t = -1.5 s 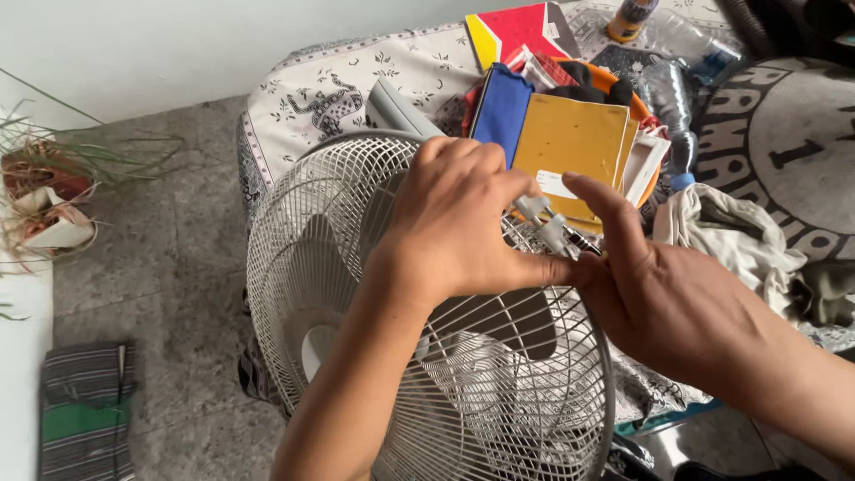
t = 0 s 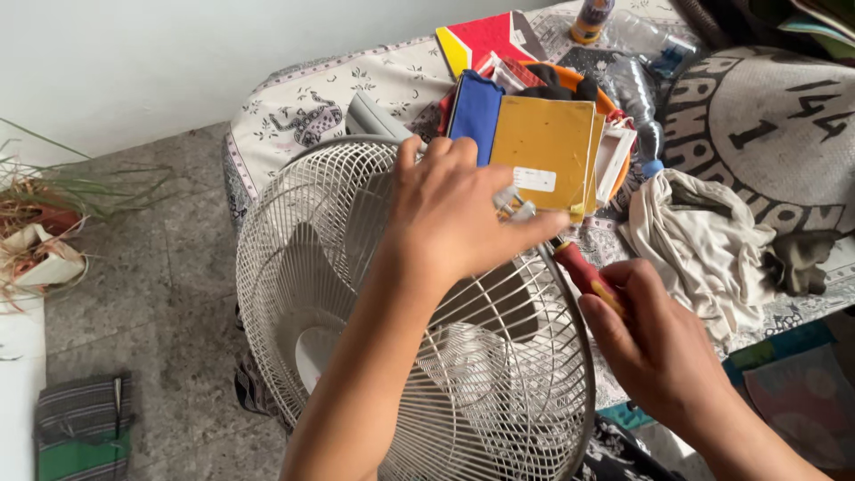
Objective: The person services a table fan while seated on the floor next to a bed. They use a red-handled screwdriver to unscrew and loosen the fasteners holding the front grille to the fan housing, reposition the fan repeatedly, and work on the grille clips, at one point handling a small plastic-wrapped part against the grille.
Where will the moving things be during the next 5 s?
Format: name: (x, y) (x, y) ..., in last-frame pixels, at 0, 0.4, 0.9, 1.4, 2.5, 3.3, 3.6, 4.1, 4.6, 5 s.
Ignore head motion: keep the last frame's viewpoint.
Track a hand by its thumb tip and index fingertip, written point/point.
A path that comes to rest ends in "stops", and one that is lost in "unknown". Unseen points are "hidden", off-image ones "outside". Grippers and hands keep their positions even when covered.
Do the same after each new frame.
grey table fan with wire grille: (417, 325) (414, 312) (411, 306) (410, 304) (430, 307) (452, 314) (460, 322) (459, 326) (453, 325) (439, 321)
red-handled screwdriver: (577, 265) (593, 253) (595, 254) (596, 262) (574, 281) (563, 264) (556, 261) (558, 276) (573, 266) (576, 268)
left hand: (563, 226)/(503, 185) (537, 230)/(497, 182) (534, 229)/(492, 192) (532, 235)/(498, 193) (526, 233)/(502, 201) (557, 251)/(496, 203) (551, 234)/(488, 213) (544, 260)/(491, 210) (542, 294)/(497, 209) (547, 282)/(511, 176)
right hand: (595, 310)/(608, 289) (612, 298)/(633, 263) (611, 278)/(631, 249) (619, 300)/(632, 268) (584, 315)/(601, 281) (592, 321)/(561, 309) (585, 317)/(554, 307) (580, 300)/(611, 255) (567, 289)/(588, 248) (566, 281)/(588, 266)

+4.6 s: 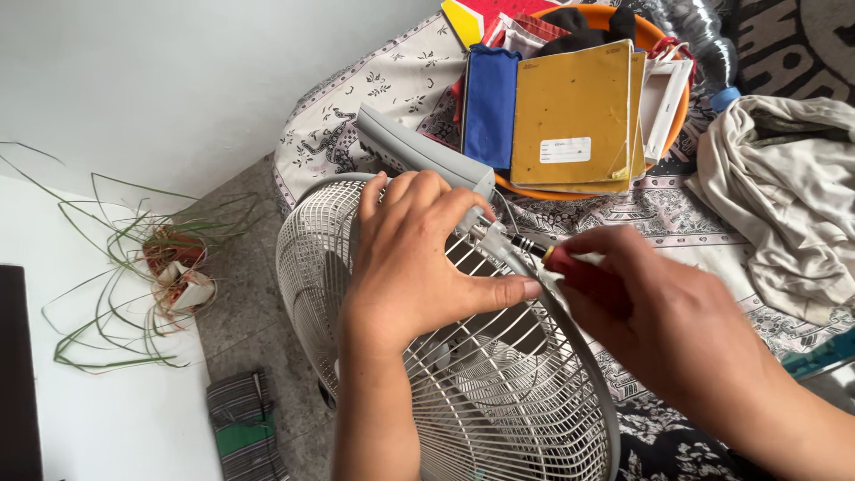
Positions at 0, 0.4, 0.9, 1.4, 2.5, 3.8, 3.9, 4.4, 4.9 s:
grey table fan with wire grille: (445, 347) (435, 342) (432, 346) (428, 340) (429, 344) (425, 350) (426, 352) (427, 344) (427, 345)
red-handled screwdriver: (572, 267) (571, 271) (580, 264) (585, 263) (541, 255) (559, 234) (567, 262) (562, 246) (591, 239)
left hand: (537, 303)/(482, 215) (542, 289)/(491, 176) (545, 286)/(480, 148) (547, 283)/(482, 148) (548, 212)/(488, 177) (538, 267)/(482, 163) (535, 265)/(481, 157) (542, 255)/(481, 138) (561, 267)/(481, 137)
right hand: (567, 294)/(586, 245) (562, 286)/(582, 268) (571, 282)/(574, 229) (599, 295)/(621, 248) (551, 303)/(540, 272) (595, 267)/(568, 237) (572, 284)/(574, 253) (570, 274)/(556, 249) (599, 258)/(599, 254)

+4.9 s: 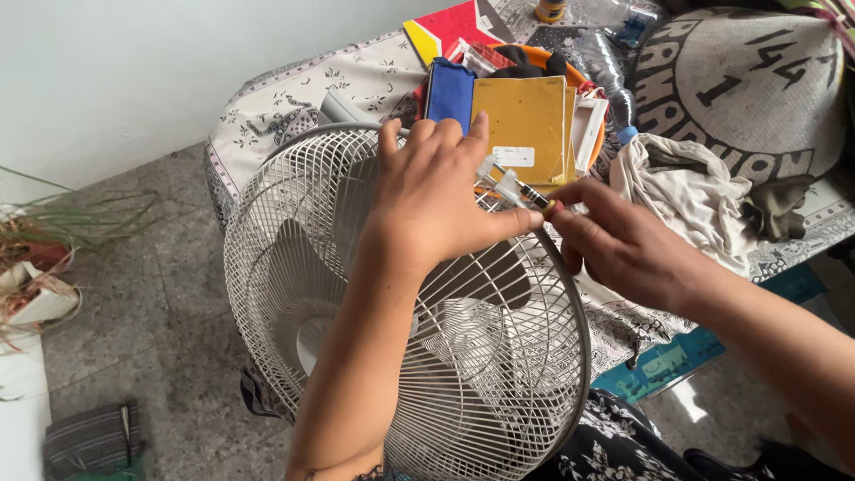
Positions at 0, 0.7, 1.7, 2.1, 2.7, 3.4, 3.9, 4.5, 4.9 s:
grey table fan with wire grille: (406, 302) (398, 283) (429, 272) (416, 249) (415, 261) (399, 240) (398, 257) (393, 253) (393, 265)
red-handled screwdriver: (554, 210) (532, 186) (541, 211) (534, 225) (534, 204) (530, 196) (531, 209) (536, 204) (525, 194)
left hand: (537, 225)/(472, 111) (513, 205)/(445, 90) (511, 235)/(444, 110) (508, 219)/(434, 98) (496, 222)/(424, 71) (492, 209)/(418, 68) (404, 152)/(378, 136) (406, 141)/(383, 129) (401, 142)/(379, 128)
right hand: (563, 223)/(557, 226) (534, 201)/(545, 163) (551, 236)/(537, 192) (535, 250)/(536, 205) (535, 221)/(497, 145) (540, 214)/(476, 161) (547, 230)/(484, 161) (550, 227)/(497, 148) (537, 236)/(495, 145)

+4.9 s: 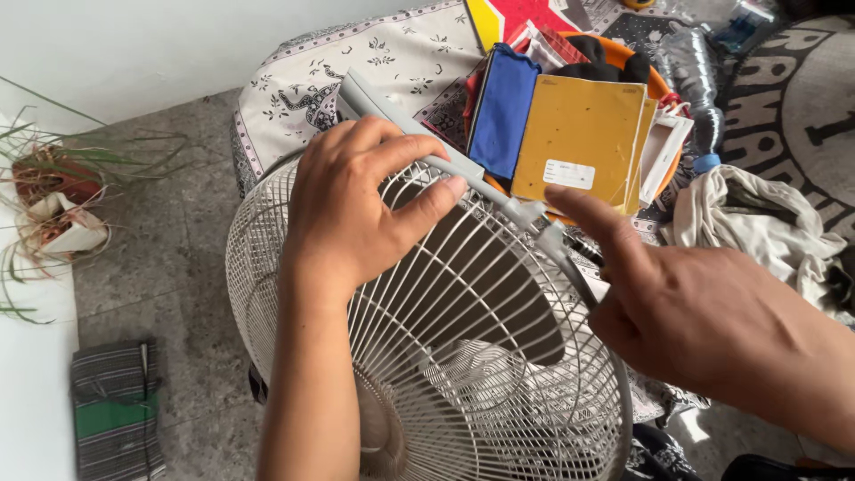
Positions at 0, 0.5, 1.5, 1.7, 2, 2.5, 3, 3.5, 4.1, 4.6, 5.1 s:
grey table fan with wire grille: (430, 334) (424, 348) (443, 336) (452, 324) (472, 324) (486, 322) (481, 324) (468, 320) (455, 316) (443, 330) (441, 334)
red-handled screwdriver: (597, 261) (623, 267) (585, 248) (585, 256) (577, 259) (564, 265) (600, 287) (621, 294) (611, 284) (604, 279) (602, 301)
left hand: (460, 188)/(434, 160) (462, 188)/(434, 155) (474, 212)/(504, 201) (500, 225)/(510, 203) (590, 334)/(513, 209) (585, 305)/(514, 207) (575, 298)/(513, 206) (570, 285)/(522, 216) (579, 279)/(531, 204) (596, 240)/(522, 210) (586, 241)/(526, 214)
right hand: (603, 313)/(569, 191) (619, 290)/(640, 239) (611, 282)/(602, 258) (606, 285)/(602, 263) (601, 304)/(598, 259) (627, 340)/(585, 268) (633, 331)/(585, 250) (623, 318)/(636, 253) (625, 288)/(658, 264) (599, 300)/(624, 299) (626, 352)/(640, 298)

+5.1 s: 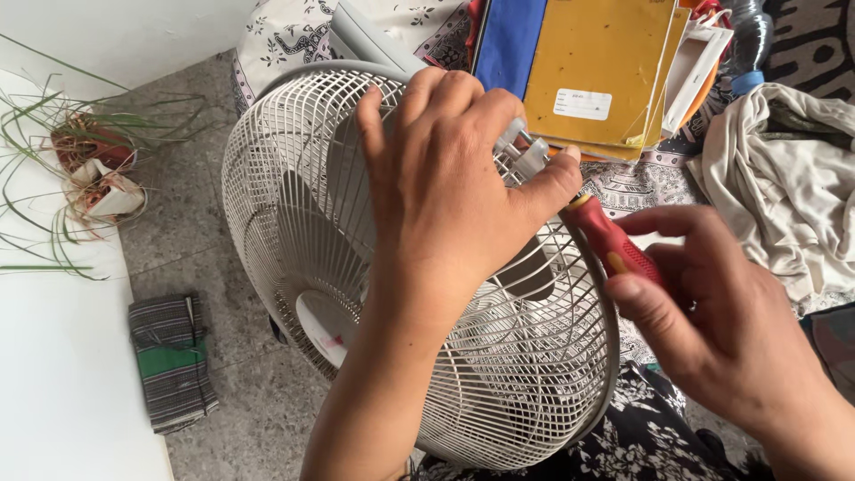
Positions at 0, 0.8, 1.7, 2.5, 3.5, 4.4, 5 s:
grey table fan with wire grille: (421, 265) (427, 269) (457, 281) (447, 284) (429, 273) (416, 301) (412, 300)
red-handled screwdriver: (598, 230) (592, 191) (583, 187) (589, 210) (570, 174) (546, 182) (549, 179)
left hand: (574, 160)/(510, 134) (573, 150)/(495, 131) (564, 192)/(501, 113) (525, 188)/(513, 107) (504, 152)/(484, 76) (498, 143)/(497, 123) (496, 151)/(457, 35)
right hand: (619, 280)/(642, 225) (600, 212)/(616, 203) (594, 233)/(595, 194) (600, 248)/(619, 198) (576, 210)/(605, 180) (556, 211)/(571, 149) (561, 212)/(559, 169)

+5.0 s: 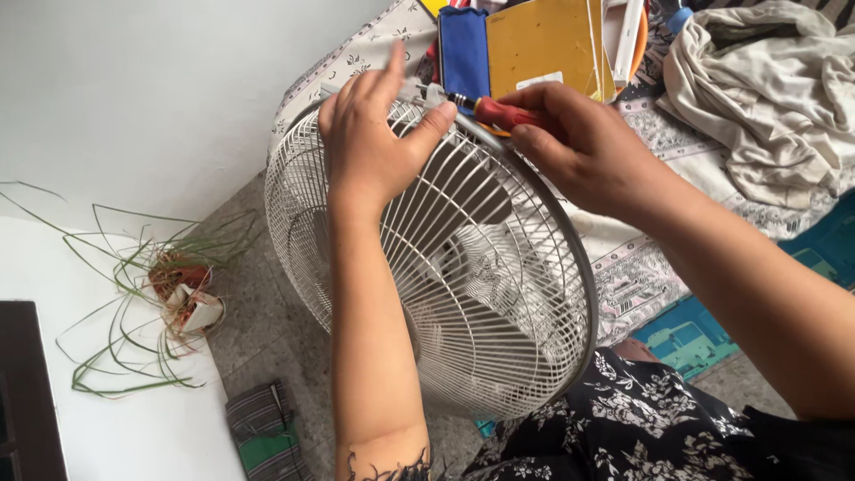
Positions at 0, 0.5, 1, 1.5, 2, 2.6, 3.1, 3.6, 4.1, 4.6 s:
grey table fan with wire grille: (433, 254) (438, 235) (435, 222) (440, 216) (436, 218) (447, 233) (442, 243) (453, 244) (540, 169) (594, 60)
red-handled screwdriver: (500, 115) (520, 122) (524, 123) (526, 128) (503, 118) (504, 111) (503, 141) (493, 110) outside hidden
left hand: (454, 111)/(401, 45) (477, 119)/(425, 59) (477, 119)/(423, 55) (480, 117)/(442, 55) (458, 109)/(429, 50) (468, 88)/(445, 89) (461, 89)/(441, 92) (452, 59)/(435, 61) outside outside
right hand: (515, 133)/(507, 107) (540, 145)/(527, 112) (547, 145)/(531, 108) (551, 158)/(542, 118) (519, 138)/(513, 101) (512, 148)/(510, 96) (592, 395)/(549, 314) (569, 376)/(554, 290) (711, 221)/(673, 162) outside

